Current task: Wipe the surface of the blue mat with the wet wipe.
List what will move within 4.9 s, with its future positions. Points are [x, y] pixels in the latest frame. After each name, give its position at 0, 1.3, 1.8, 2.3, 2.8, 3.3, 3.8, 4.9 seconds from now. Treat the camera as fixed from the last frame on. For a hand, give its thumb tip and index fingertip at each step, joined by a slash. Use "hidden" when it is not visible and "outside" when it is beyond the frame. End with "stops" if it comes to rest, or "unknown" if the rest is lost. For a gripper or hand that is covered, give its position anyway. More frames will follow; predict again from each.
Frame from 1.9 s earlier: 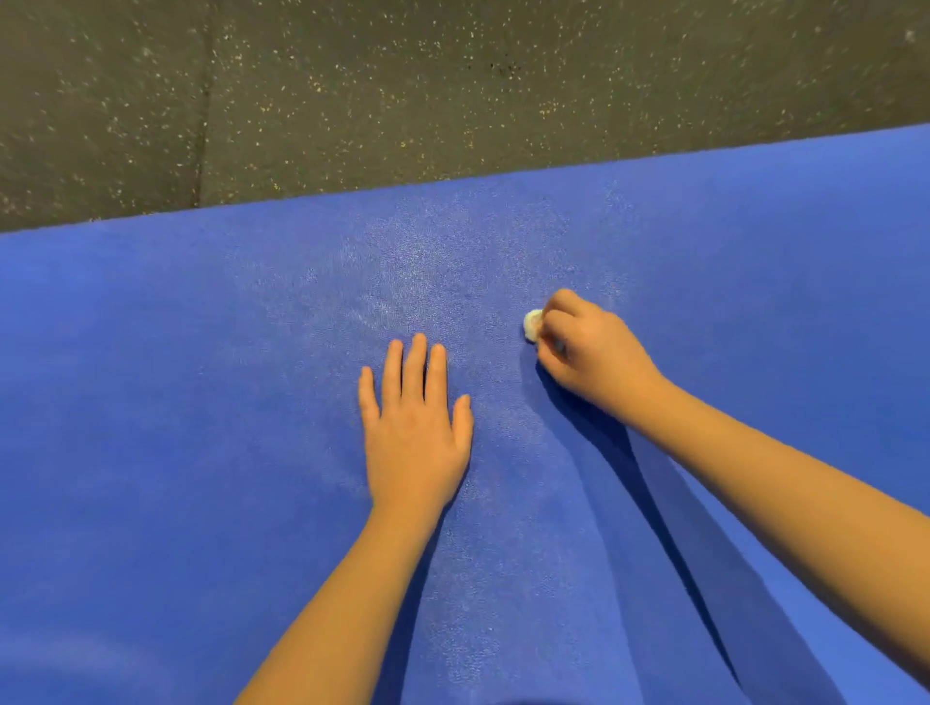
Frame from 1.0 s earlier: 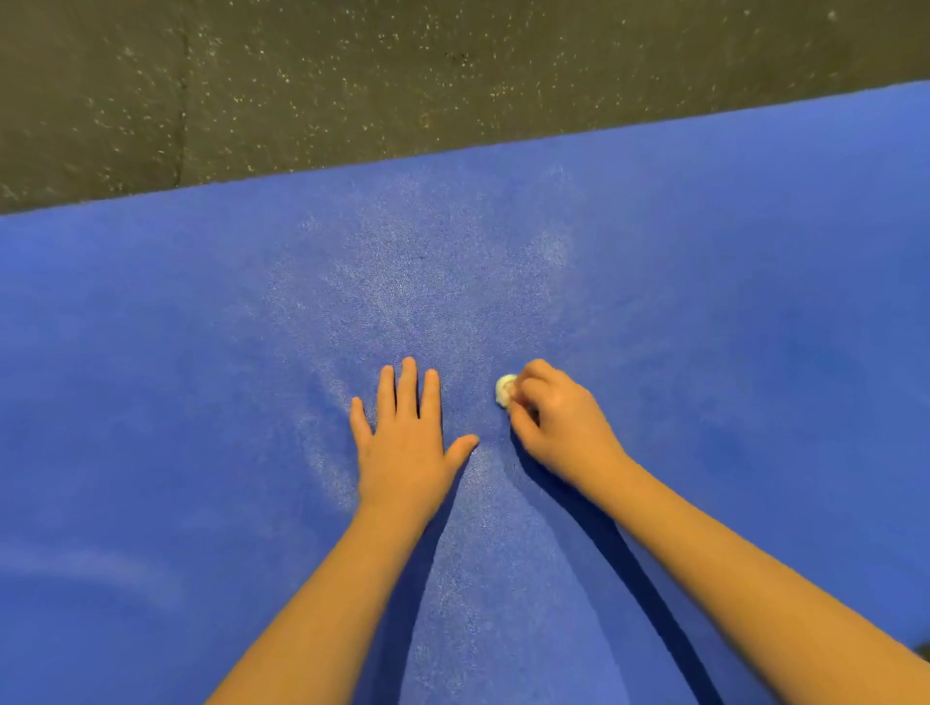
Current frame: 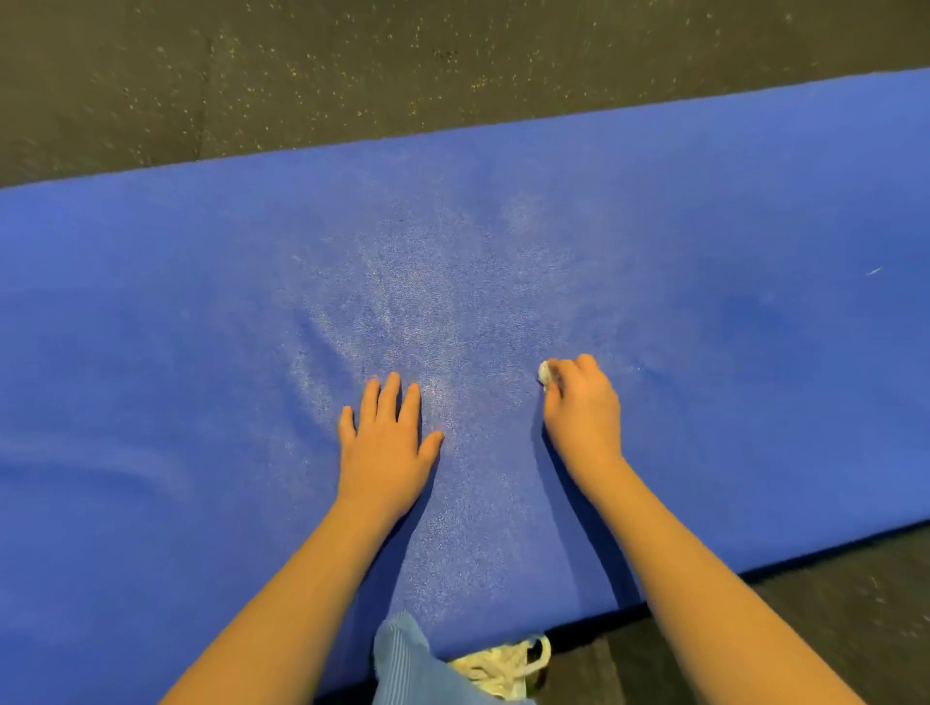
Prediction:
crumpled white wet wipe: [546, 374] [511, 597] [617, 537] [646, 548] [660, 517] [444, 539] [375, 641] [344, 516]
blue gym mat: [480, 371] [480, 371] [480, 371] [480, 371] [501, 330] [419, 313] [387, 381] [368, 397]
left hand: [440, 422]/[410, 378] [459, 491]/[425, 438] [460, 490]/[428, 441] [583, 633]/[567, 497] [536, 565]/[541, 500] [265, 549]/[277, 526] outside/[179, 699] [243, 619]/[251, 546]
right hand: [554, 380]/[548, 389] [519, 612]/[526, 615] [620, 539]/[622, 551] [650, 561]/[650, 555] [657, 566]/[660, 512] [456, 574]/[446, 526] [383, 704]/[377, 640] [359, 524]/[346, 510]

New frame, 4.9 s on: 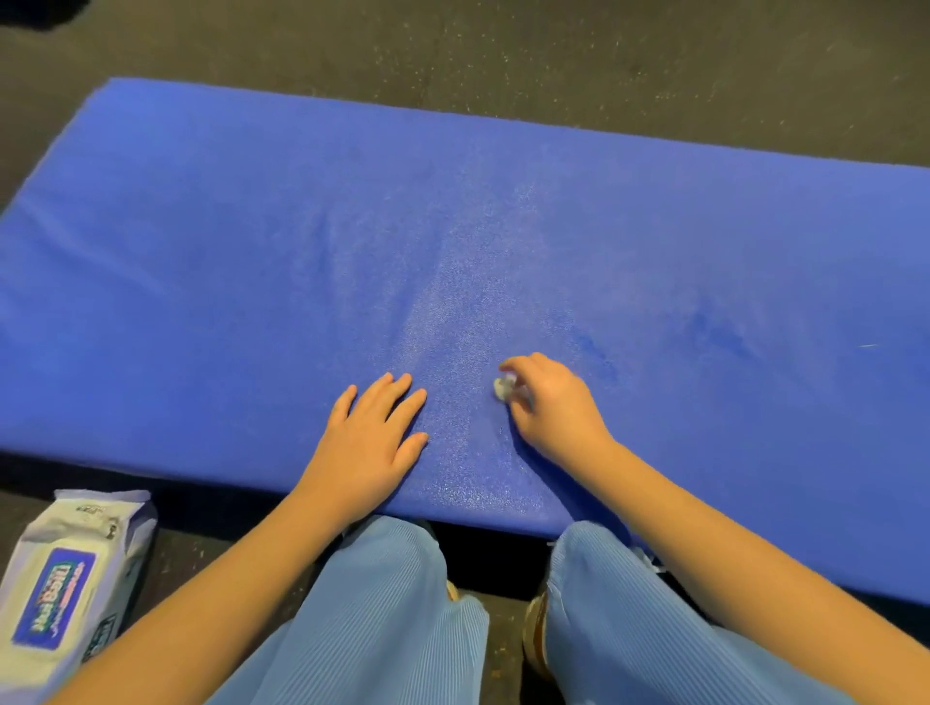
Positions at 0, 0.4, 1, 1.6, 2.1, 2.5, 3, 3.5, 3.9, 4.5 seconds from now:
crumpled white wet wipe: [504, 388] [479, 404] [534, 371] [505, 354] [493, 349] [504, 335] [559, 267] [535, 244] [521, 228] [564, 178]
left hand: [422, 432]/[417, 395] [419, 435]/[413, 409] [428, 408]/[420, 387] [434, 389]/[424, 374] [441, 380]/[430, 360] [453, 362]/[439, 339] [463, 327]/[448, 307] [475, 295]/[463, 273] [477, 285]/[467, 262] [494, 246]/[480, 219]
right hand: [516, 397]/[506, 384] [489, 414]/[486, 416] [536, 368]/[537, 370] [512, 362]/[532, 375] [501, 354]/[520, 361] [515, 342]/[530, 347] [563, 268]/[571, 283] [546, 252]/[540, 251] [525, 235]/[530, 241] [573, 175]/[578, 184]

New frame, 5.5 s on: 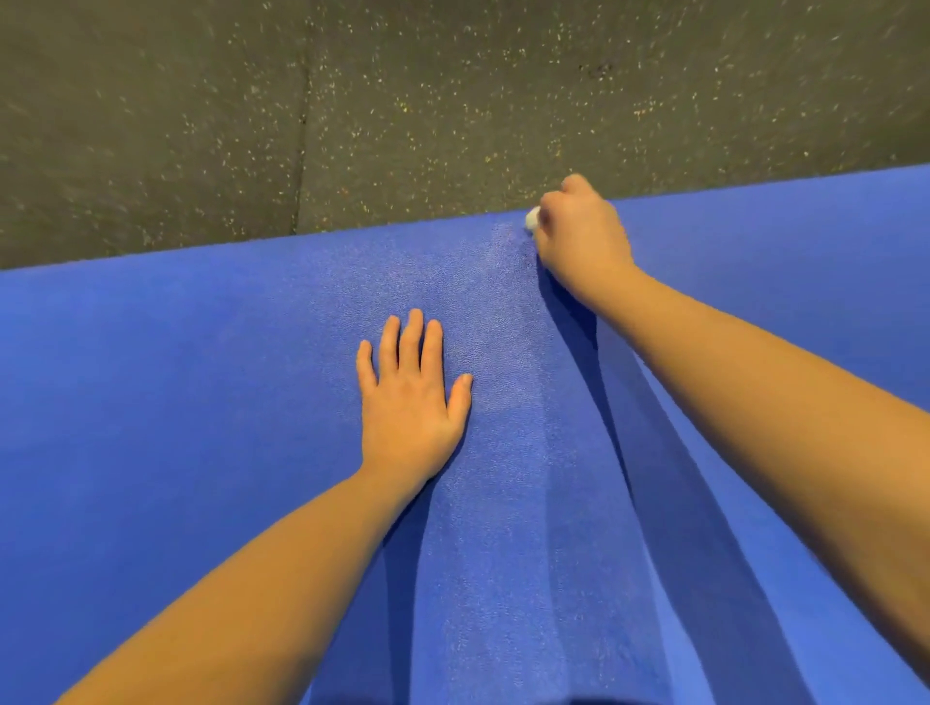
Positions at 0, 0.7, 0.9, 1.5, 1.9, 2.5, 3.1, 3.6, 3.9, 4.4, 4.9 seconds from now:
crumpled white wet wipe: [533, 221] [600, 210] [524, 293] [556, 337] [541, 404] [603, 406] [626, 500] [663, 560] [682, 596] [663, 675] outside
left hand: [462, 376]/[427, 336] [460, 375]/[426, 333] [460, 376]/[426, 335] [475, 402]/[436, 316] [477, 420]/[444, 335] [486, 491]/[446, 424] [484, 608]/[448, 531] outside/[464, 596] outside/[463, 636] outside/[467, 675] outside/[458, 691]
right hand: [544, 215]/[559, 230] [622, 213]/[619, 224] [537, 305]/[548, 306] [562, 345]/[577, 361] [554, 422]/[559, 425] [619, 426]/[610, 427] [636, 514]/[630, 520] [674, 575]/[672, 588] [702, 611]/[697, 616] [665, 682]/[662, 656] outside

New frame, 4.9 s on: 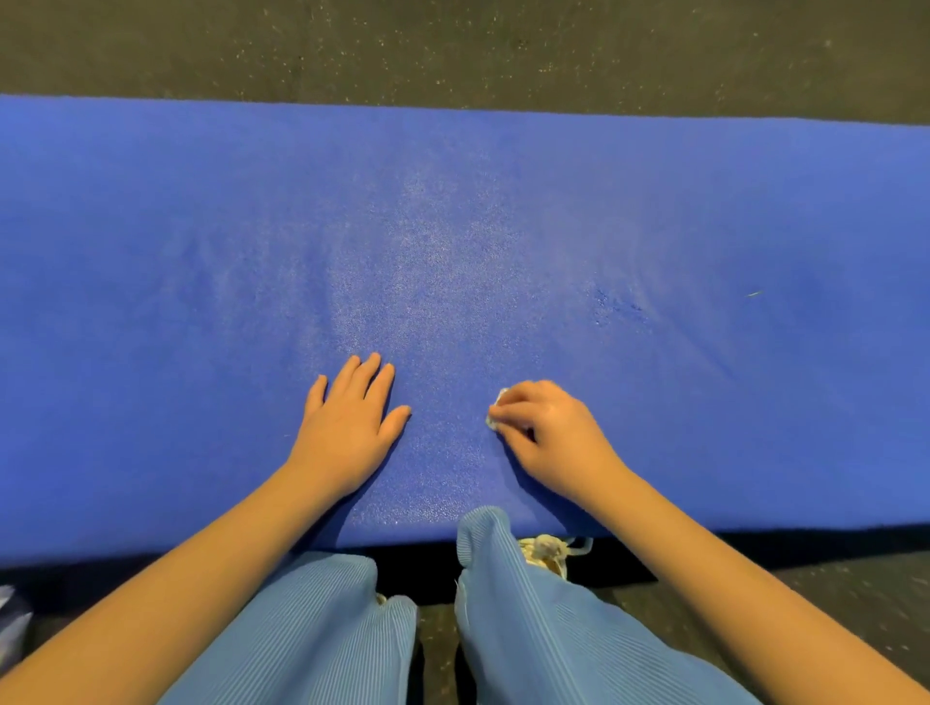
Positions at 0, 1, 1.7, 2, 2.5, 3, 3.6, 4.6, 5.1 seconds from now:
crumpled white wet wipe: [496, 413] [530, 440] [583, 481] [624, 465] [555, 475] [587, 413] [544, 398] [578, 297] [549, 273]
left hand: [406, 404]/[387, 359] [397, 413]/[381, 366] [396, 413]/[378, 367] [396, 411]/[379, 368] [395, 411]/[379, 368] [404, 414]/[380, 368] [410, 430]/[387, 405] [429, 381]/[411, 365] [430, 348]/[415, 331]
right hand: [500, 429]/[496, 430] [541, 461]/[532, 459] [591, 500]/[579, 480] [636, 476]/[622, 466] [559, 481]/[559, 487] [588, 413]/[595, 421] [546, 400]/[554, 405] [583, 296]/[594, 312] [552, 276]/[559, 289]

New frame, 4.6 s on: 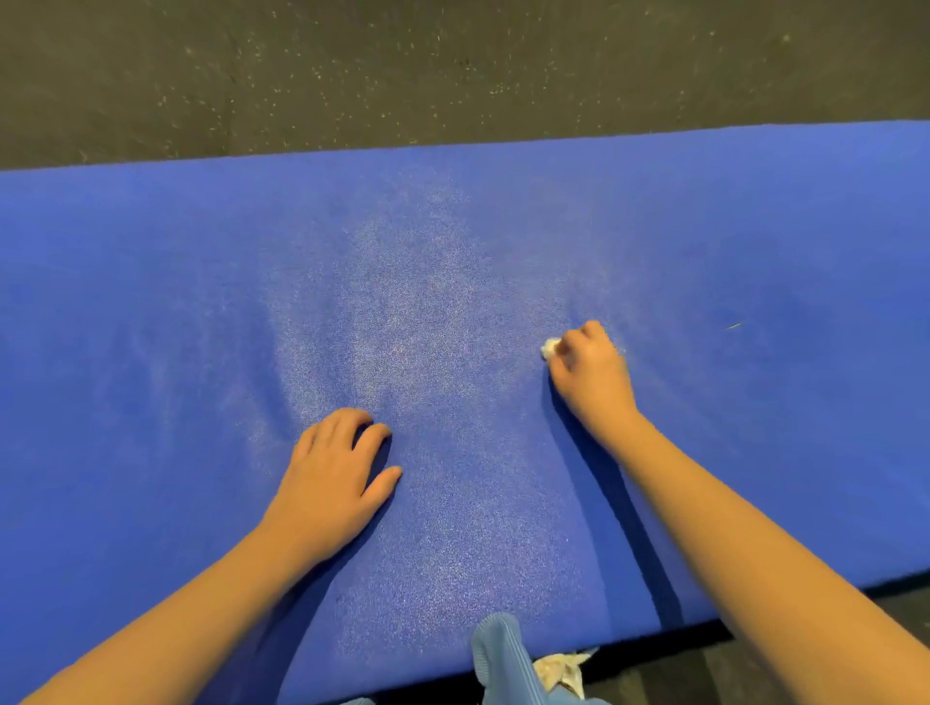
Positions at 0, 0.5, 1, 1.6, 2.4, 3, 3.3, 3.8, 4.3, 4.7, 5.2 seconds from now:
crumpled white wet wipe: [551, 349] [518, 324] [486, 326] [531, 267] [528, 222] [496, 180] [467, 156] [509, 135] [513, 167] [544, 190] [547, 223]
left hand: [395, 469]/[377, 444] [395, 427]/[379, 402] [400, 389]/[385, 360] [401, 367]/[391, 339] [435, 253]/[420, 229] [434, 257]/[420, 236] [432, 255]/[418, 232] [432, 255]/[418, 231] [432, 255]/[417, 231] [432, 257]/[417, 236] [458, 291]/[439, 267]
right hand: [555, 347]/[569, 363] [521, 328]/[530, 341] [488, 330]/[506, 343] [535, 262]/[543, 270] [532, 220]/[541, 236] [509, 187]/[508, 191] [469, 181]/[470, 170] [488, 159]/[508, 138] [538, 185]/[533, 189] [555, 195]/[552, 188] [545, 233]/[550, 245]

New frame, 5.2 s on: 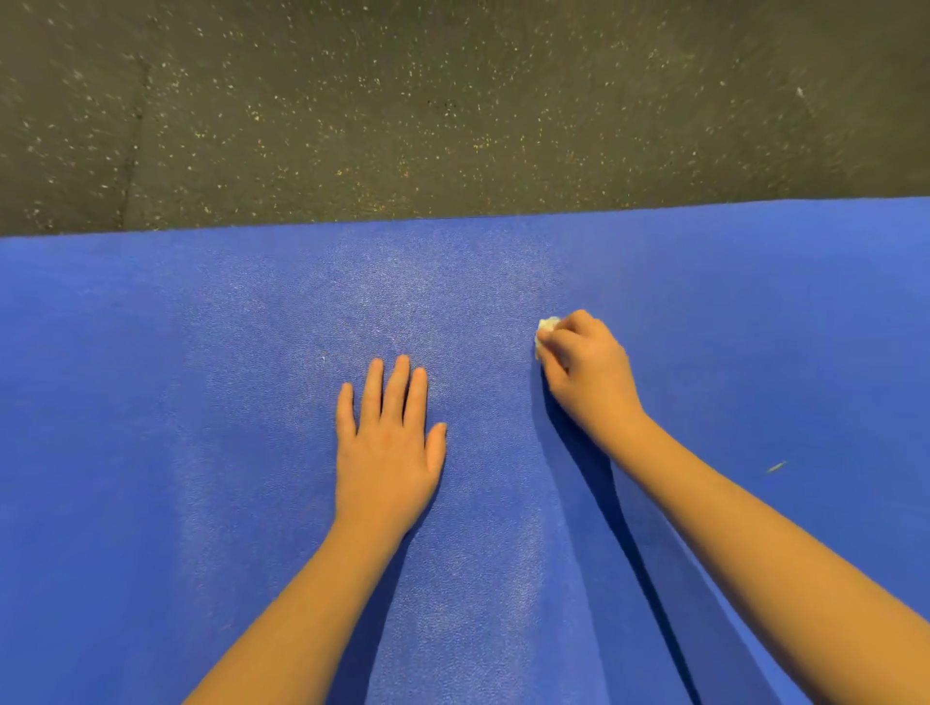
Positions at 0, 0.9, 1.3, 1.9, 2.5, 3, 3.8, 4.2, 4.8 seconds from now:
crumpled white wet wipe: [548, 329] [629, 407] [637, 450] [619, 535] [623, 637] outside outside outside outside
left hand: [435, 423]/[410, 380] [477, 509]/[442, 452] [475, 507]/[440, 452] [496, 589]/[454, 525] [545, 659]/[494, 574] outside/[509, 616] [555, 696]/[511, 612] outside/[529, 663] outside
right hand: [546, 343]/[551, 355] [629, 418]/[629, 427] [638, 465]/[634, 481] [620, 546]/[626, 556] [623, 649]/[629, 672] outside outside outside outside

